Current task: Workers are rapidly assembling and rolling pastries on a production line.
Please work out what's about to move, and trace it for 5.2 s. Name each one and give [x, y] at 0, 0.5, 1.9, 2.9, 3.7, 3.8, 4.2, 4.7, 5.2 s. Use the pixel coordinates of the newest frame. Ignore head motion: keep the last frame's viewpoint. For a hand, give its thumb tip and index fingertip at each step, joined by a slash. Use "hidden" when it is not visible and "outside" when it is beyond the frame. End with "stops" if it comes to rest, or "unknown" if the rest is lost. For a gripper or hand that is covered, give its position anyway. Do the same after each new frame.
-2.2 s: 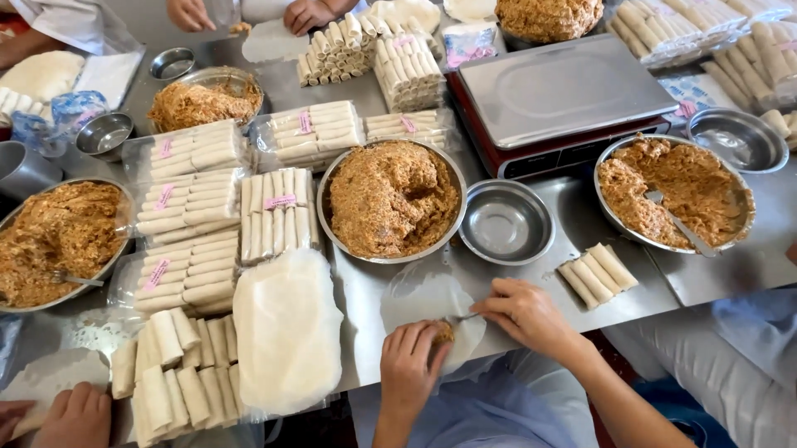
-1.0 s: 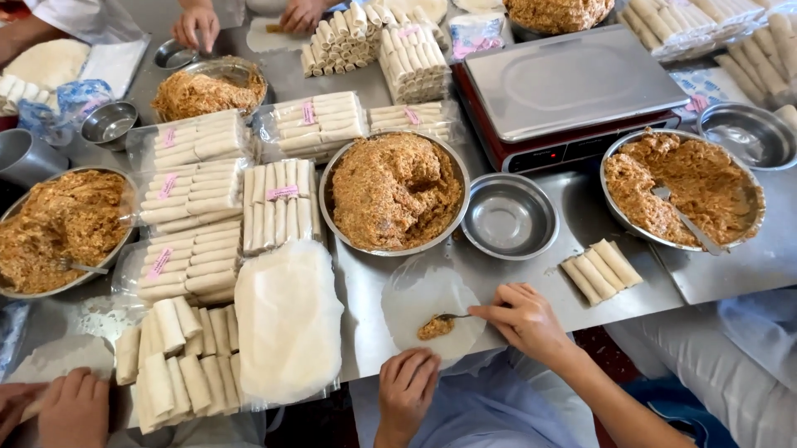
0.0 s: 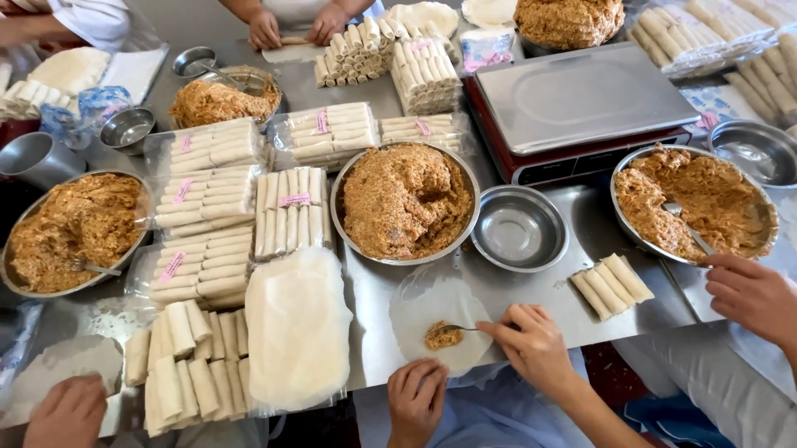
metal fork: [462, 329] [465, 330] [441, 248] [461, 247] stops
left hand: [446, 376]/[446, 370] [446, 376]/[446, 370] [449, 373]/[448, 373] [446, 346]/[439, 334] [429, 363]/[424, 336] [427, 361]/[425, 335] [412, 345]/[414, 341] [436, 347]/[438, 340] [434, 340]/[440, 329]
right hand: [494, 329]/[479, 322] [497, 332]/[485, 323] [444, 275]/[434, 255] [446, 348]/[446, 332] [465, 360]/[463, 320] [466, 356]/[461, 319] [480, 323]/[478, 316] [454, 336]/[445, 327] [449, 338]/[448, 331]

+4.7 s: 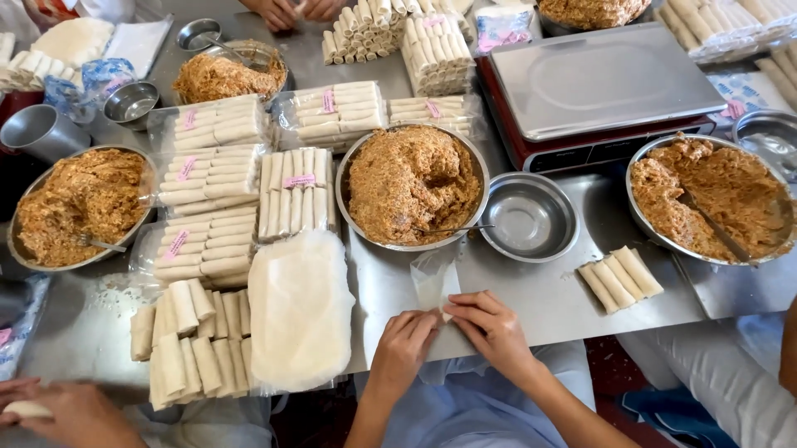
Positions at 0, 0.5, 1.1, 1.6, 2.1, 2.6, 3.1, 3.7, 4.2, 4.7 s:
spring roll wrapper: [437, 301] [444, 308] [440, 296] [436, 280] [431, 264] [440, 275] [472, 352] [588, 281] [631, 284] [635, 269]
spring roll wrapper: hidden hidden hidden hidden hidden hidden hidden [298, 294] [411, 355] [431, 323]
left hand: [435, 329]/[437, 322] [434, 322]/[440, 311] [434, 306]/[432, 301] [431, 291]/[428, 281] [424, 273]/[424, 268] [431, 290]/[433, 274] [456, 368]/[455, 335] [268, 301]/[257, 306] [379, 328]/[386, 295] [406, 306]/[404, 278]
right hand: [454, 318]/[445, 309] [449, 320]/[448, 313] [449, 299]/[451, 294] [440, 284]/[444, 276] [432, 268]/[441, 265] [447, 284]/[446, 275] [482, 356]/[473, 348] [589, 286]/[597, 270] [635, 294]/[642, 287] [623, 290]/[630, 274]

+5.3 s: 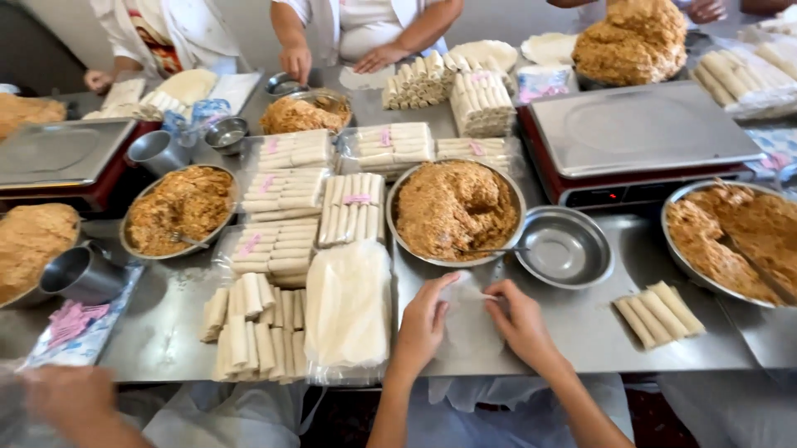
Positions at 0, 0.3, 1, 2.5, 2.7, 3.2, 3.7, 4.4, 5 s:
metal fork: [501, 250] [501, 250] [501, 250] [501, 250] [501, 250] [501, 250] [501, 250] [497, 232] [498, 199]
spring roll wrapper: [467, 311] [478, 323] [462, 306] [483, 315] [484, 313] [486, 324] stops
left hand: [446, 301]/[461, 276] [468, 353]/[488, 331] [473, 323]/[485, 312] [472, 362]/[465, 345] [487, 374]/[484, 354] [454, 333]/[456, 321] [449, 321]/[451, 304] [441, 324]/[444, 315] [440, 322]/[443, 314]
right hand: [490, 303]/[489, 296] [535, 327]/[507, 314] [484, 332]/[477, 307] [513, 362]/[498, 344] [514, 370]/[505, 356] [530, 277]/[533, 263] [456, 314]/[461, 276] [515, 244]/[501, 234] [518, 203]/[511, 203]

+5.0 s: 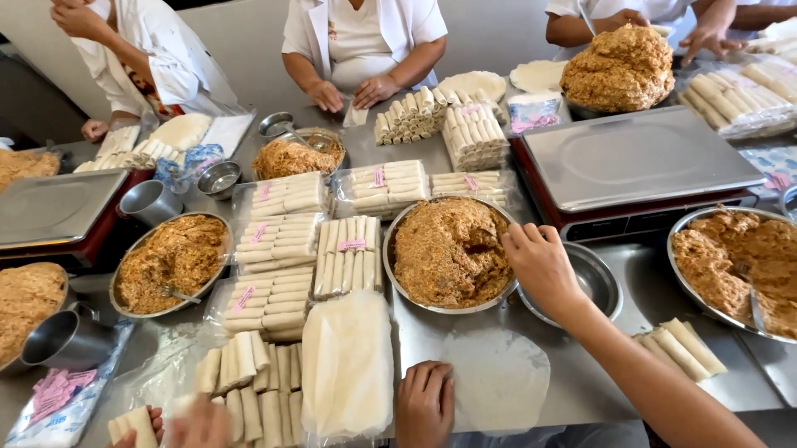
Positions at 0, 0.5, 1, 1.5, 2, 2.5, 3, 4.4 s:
metal fork: [501, 245] [505, 246] [521, 378] [518, 379] [547, 327] [492, 241] [525, 330] [522, 377]
left hand: [449, 378]/[451, 368] [450, 378]/[451, 369] [471, 398]/[461, 378] [501, 431]/[498, 427] [497, 429]/[494, 427] stops
right hand: [522, 246]/[514, 246] [535, 243]/[526, 243] [539, 370]/[536, 369] [549, 373]/[548, 365] [551, 329]/[563, 329] [513, 242]/[504, 244] [554, 325]/[549, 325] [553, 379]/[548, 375]

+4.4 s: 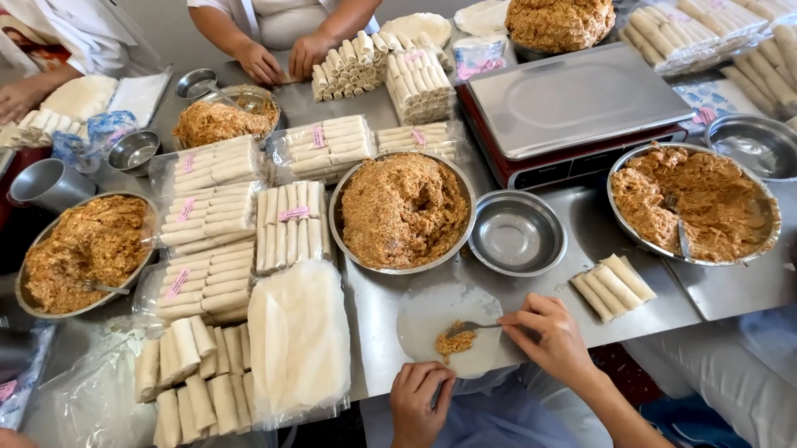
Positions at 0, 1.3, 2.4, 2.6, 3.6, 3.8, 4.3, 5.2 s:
metal fork: [476, 326] [481, 319] [463, 226] stops
left hand: [454, 374]/[452, 374] [453, 374]/[453, 376] [443, 340]/[437, 335] [451, 341]/[448, 330] [444, 367]/[433, 338] [442, 365]/[431, 334] [425, 348]/[424, 344] [447, 347]/[448, 334]
right hand: [504, 324]/[499, 321] [495, 314]/[493, 309] [455, 327]/[460, 327] [454, 316]/[447, 300] [474, 360]/[475, 321] [466, 364]/[469, 315] [483, 327]/[479, 317] [457, 345]/[452, 337]

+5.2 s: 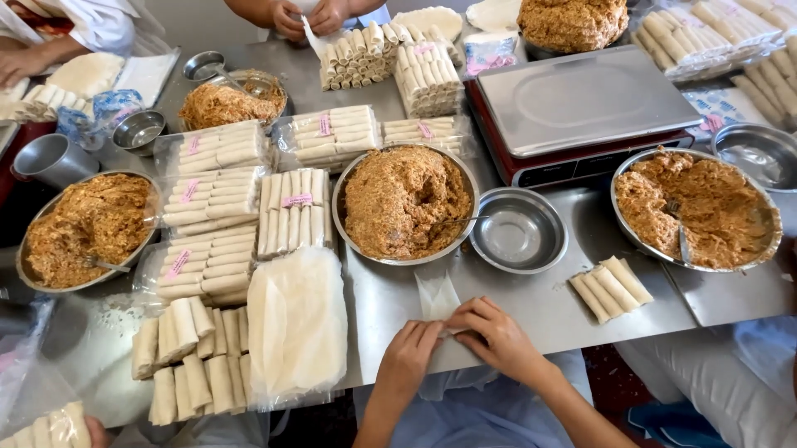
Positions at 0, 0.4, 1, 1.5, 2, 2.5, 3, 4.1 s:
spring roll wrapper: [440, 314] [442, 303] [440, 299] [439, 286] [431, 272] [443, 310] [536, 380] [580, 299]
left hand: [443, 336]/[444, 323] [439, 321]/[439, 313] [433, 308]/[436, 303] [431, 291]/[432, 290] [427, 284]/[429, 278] [439, 320]/[438, 300] [509, 410]/[505, 364] [270, 303]/[265, 308]
right hand: [453, 335]/[448, 326] [451, 310]/[455, 307] [449, 299]/[447, 294] [444, 280]/[448, 282] [440, 274]/[445, 275] [449, 313]/[446, 302] [533, 379]/[533, 373] [532, 321]/[524, 307]

